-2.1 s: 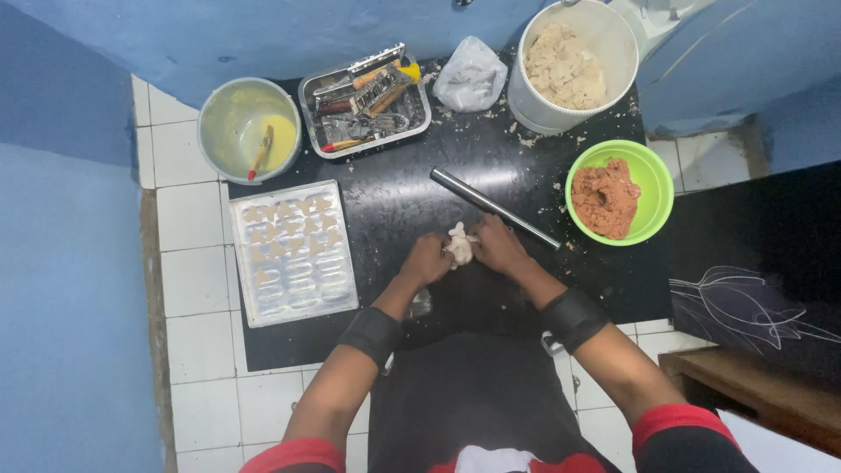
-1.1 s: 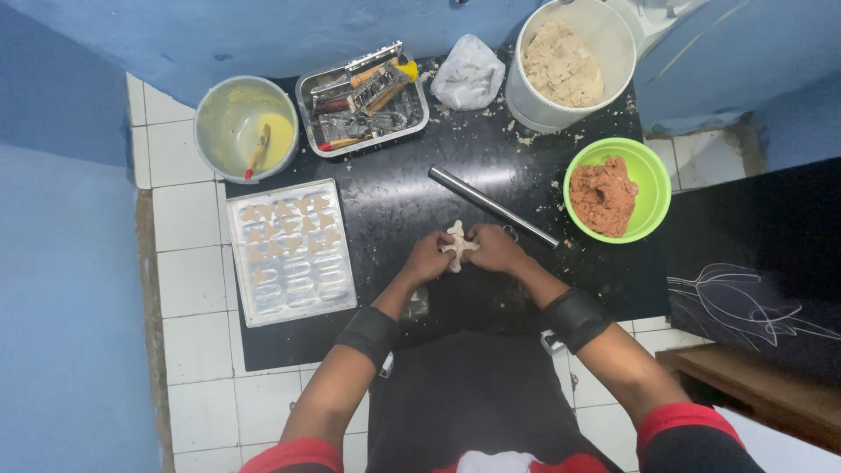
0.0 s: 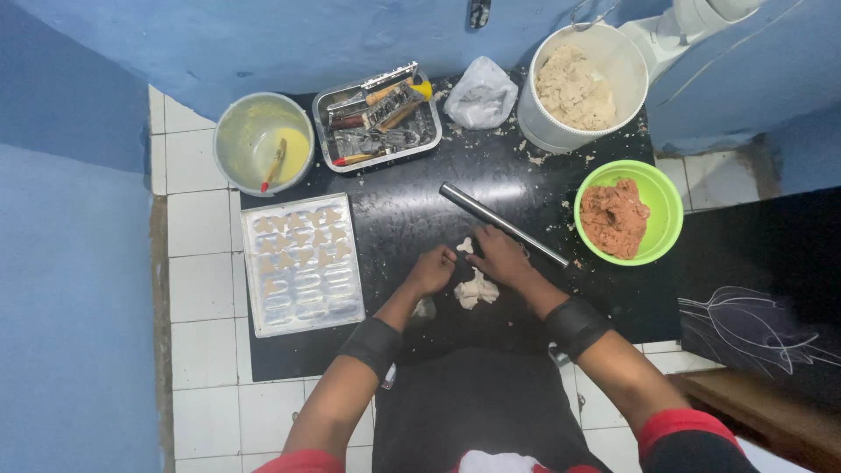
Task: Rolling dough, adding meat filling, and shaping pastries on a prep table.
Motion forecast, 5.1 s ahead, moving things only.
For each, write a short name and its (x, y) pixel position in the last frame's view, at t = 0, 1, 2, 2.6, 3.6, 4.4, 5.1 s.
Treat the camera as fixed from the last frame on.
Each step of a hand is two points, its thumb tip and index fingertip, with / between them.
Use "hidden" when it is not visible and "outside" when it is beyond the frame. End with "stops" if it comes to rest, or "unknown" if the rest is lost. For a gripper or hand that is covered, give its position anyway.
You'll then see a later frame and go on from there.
small three-lobed dough cutout: (465, 246) (463, 247) (460, 245) (463, 244) (460, 243) (341, 272) (280, 283)
left hand: (449, 262)/(450, 257) (447, 266)/(446, 239) (449, 259)/(451, 245) (454, 256)/(455, 241) (447, 258)/(449, 237) (339, 275)/(339, 275) (269, 304)/(281, 289)
right hand: (470, 259)/(473, 232) (466, 258)/(466, 239) (469, 249)/(463, 233) (475, 241)/(466, 230) (462, 240)/(463, 236) (340, 271)/(338, 255) (286, 278)/(284, 268)

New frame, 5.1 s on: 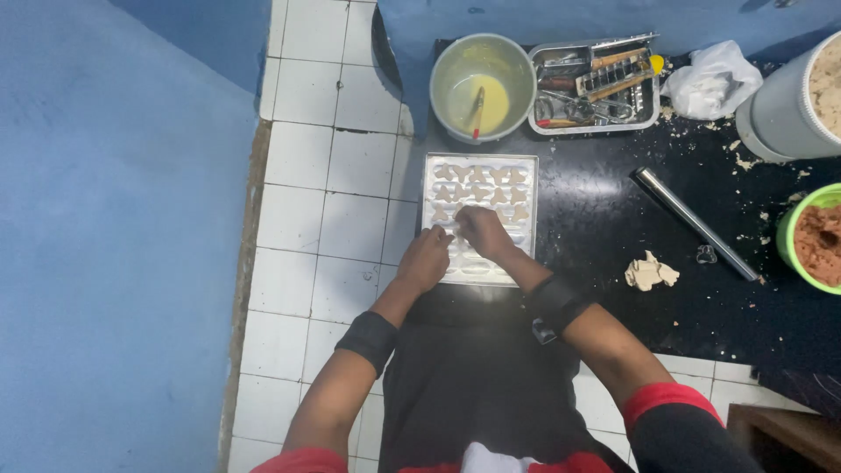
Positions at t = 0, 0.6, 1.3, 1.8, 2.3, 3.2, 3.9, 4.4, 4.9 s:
steel rolling pin: (695, 225) (695, 225) (695, 225) (695, 225) (695, 225) (695, 225) (683, 227) (673, 226) (656, 234)
lump of pale dough: (649, 273) (649, 273) (649, 273) (654, 269) (644, 263) (655, 266) hidden hidden (665, 248)
left hand: (441, 252)/(451, 239) (442, 252)/(451, 243) (541, 258)/(553, 241) (648, 242)/(638, 250) (645, 230)/(641, 247) (654, 246)/(643, 219) (647, 282)/(650, 252) (683, 262)/(667, 213) (652, 253)/(652, 225)
right hand: (460, 228)/(459, 218) (467, 233)/(466, 232) (579, 252)/(588, 224) (657, 285)/(662, 258) (668, 281)/(677, 250) (662, 288)/(676, 236) (684, 256)/(684, 235) (698, 241)/(703, 218) (681, 252)/(677, 229)

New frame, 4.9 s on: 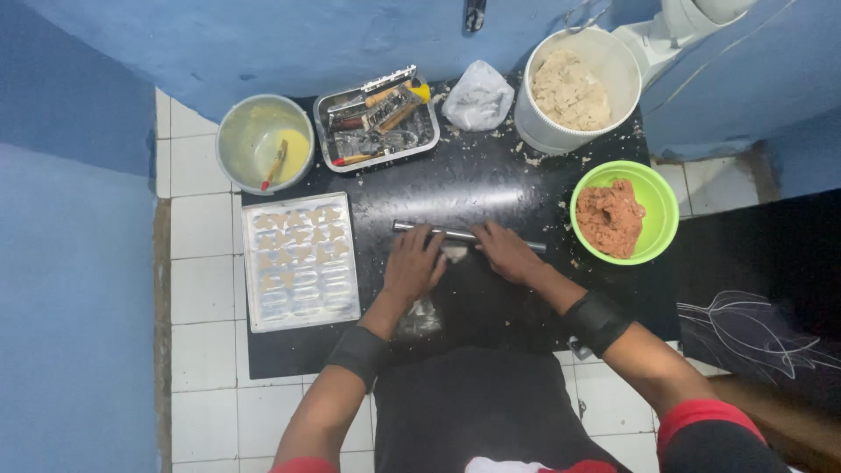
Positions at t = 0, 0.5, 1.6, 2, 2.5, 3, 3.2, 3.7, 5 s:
steel rolling pin: (469, 238) (460, 233) (456, 247) (458, 240) (464, 234) (459, 247) (461, 235) (462, 260) (487, 224)
lump of pale dough: (455, 251) (451, 243) (442, 239) (442, 234) (450, 240) (446, 240) (448, 240) (448, 246) (454, 249)
left hand: (444, 258)/(439, 232) (431, 223)/(422, 196) (418, 240)/(408, 215) (420, 229)/(408, 205) (421, 211)/(407, 186) (424, 241)/(412, 215) (421, 214)/(409, 187) (433, 277)/(416, 244) (456, 293)/(457, 259)
right hand: (482, 251)/(474, 231) (463, 214)/(480, 192) (455, 227)/(473, 193) (460, 220)/(479, 189) (462, 202)/(482, 171) (466, 233)/(480, 202) (464, 206)/(474, 177) (474, 266)/(479, 240) (508, 244)/(513, 224)

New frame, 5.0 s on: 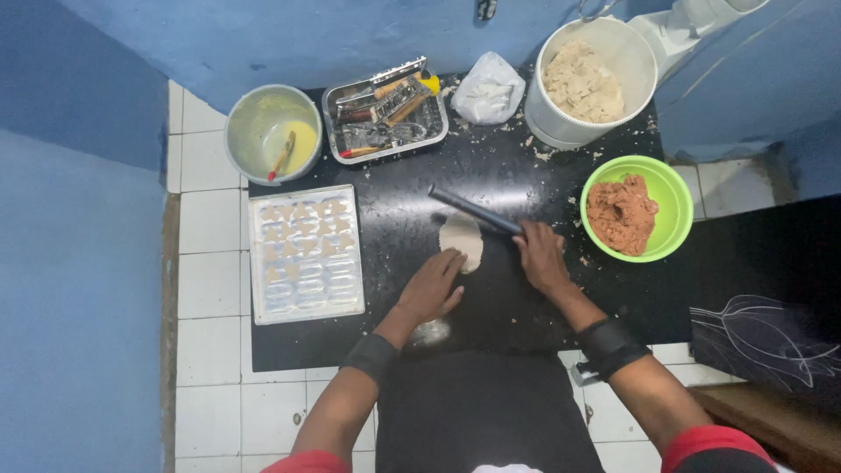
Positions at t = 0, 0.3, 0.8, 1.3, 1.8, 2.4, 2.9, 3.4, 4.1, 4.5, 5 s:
steel rolling pin: (494, 219) (513, 216) (509, 209) stops
lump of pale dough: (460, 243) (461, 248) (457, 243) (449, 242) (449, 242) (449, 242) (454, 245) (452, 249) (457, 257) (455, 269) (454, 268)
small metal cookie cutter: hidden hidden (545, 279) (455, 242) (450, 244) (495, 240) hidden hidden hidden hidden hidden
left hand: (462, 289)/(463, 254) (482, 274)/(464, 248) (443, 237)/(434, 206) (434, 253)/(426, 224) (434, 253)/(427, 223) (437, 244)/(431, 212) (442, 239)/(443, 218) (437, 258)/(434, 228) (449, 268)/(446, 246) (452, 280)/(447, 257) (441, 276)/(438, 254)
right hand: (515, 240)/(521, 220) (535, 237)/(539, 218) (543, 286)/(544, 262) (451, 248)/(449, 232) (445, 246)/(446, 235) (487, 249)/(492, 231) (455, 231)/(461, 220) (463, 256)/(469, 226) (463, 276)/(468, 241) (458, 279)/(466, 256) (459, 247)/(447, 225)

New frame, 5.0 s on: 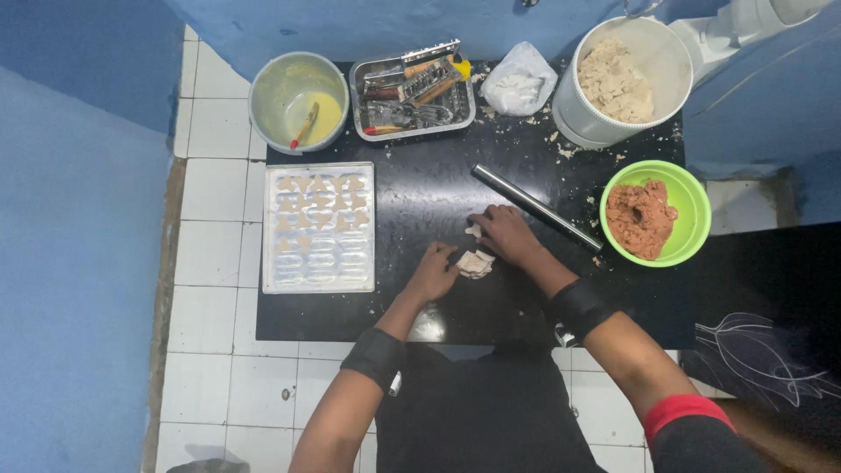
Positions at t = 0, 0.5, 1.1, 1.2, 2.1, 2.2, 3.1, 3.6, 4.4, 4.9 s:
lump of pale dough: (474, 264) (474, 264) (474, 264) (474, 264) (474, 264) (474, 264) (465, 268) (470, 267) (459, 249) (466, 252)
small three-lobed dough cutout: (473, 230) (469, 228) (468, 222) (461, 219) (315, 237) (315, 239) (323, 239) stops
left hand: (457, 268)/(455, 246) (455, 267)/(457, 246) (457, 252)/(458, 236) (456, 244)/(456, 233) (320, 248)/(322, 243) (315, 257)/(318, 247) (407, 266)/(416, 254) (458, 269)/(463, 250) (450, 211)/(477, 236) (478, 216)/(476, 243)
right hand: (479, 241)/(469, 217) (474, 237)/(469, 222) (475, 223)/(476, 218) (468, 222)/(470, 215) (329, 240)/(330, 233) (331, 243)/(329, 236) (464, 273)/(465, 241) (464, 281)/(480, 247) (459, 254)/(460, 241) (486, 258)/(493, 229)

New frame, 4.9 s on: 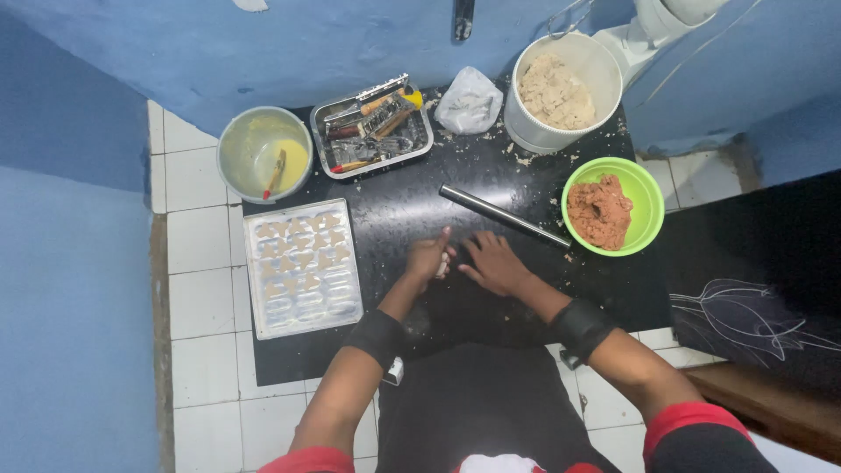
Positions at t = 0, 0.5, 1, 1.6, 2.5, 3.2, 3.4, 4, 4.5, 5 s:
steel rolling pin: (505, 217) (502, 219) (475, 238) (461, 241) (462, 259) (464, 259) (458, 253) (470, 253) (457, 236) (471, 266)
lump of pale dough: (443, 265) (450, 262) (457, 258) (450, 248) (449, 254) (448, 253) (448, 253) (454, 246) (447, 245) (453, 256)
left hand: (448, 229)/(451, 255) (469, 256)/(471, 231) (444, 252)/(436, 230) (419, 230)/(416, 199) (429, 263)/(413, 237) (425, 269)/(411, 243) (422, 249)/(410, 222) (434, 264)/(417, 235) (417, 222)/(401, 198) (437, 288)/(421, 257)
right hand: (462, 268)/(464, 240) (510, 242)/(508, 214) (491, 250)/(473, 230) (471, 221)/(481, 195) (479, 248)/(488, 215) (477, 251)/(491, 217) (471, 231)/(481, 199) (481, 246)/(495, 211) (463, 206)/(473, 178) (489, 272)/(487, 253)

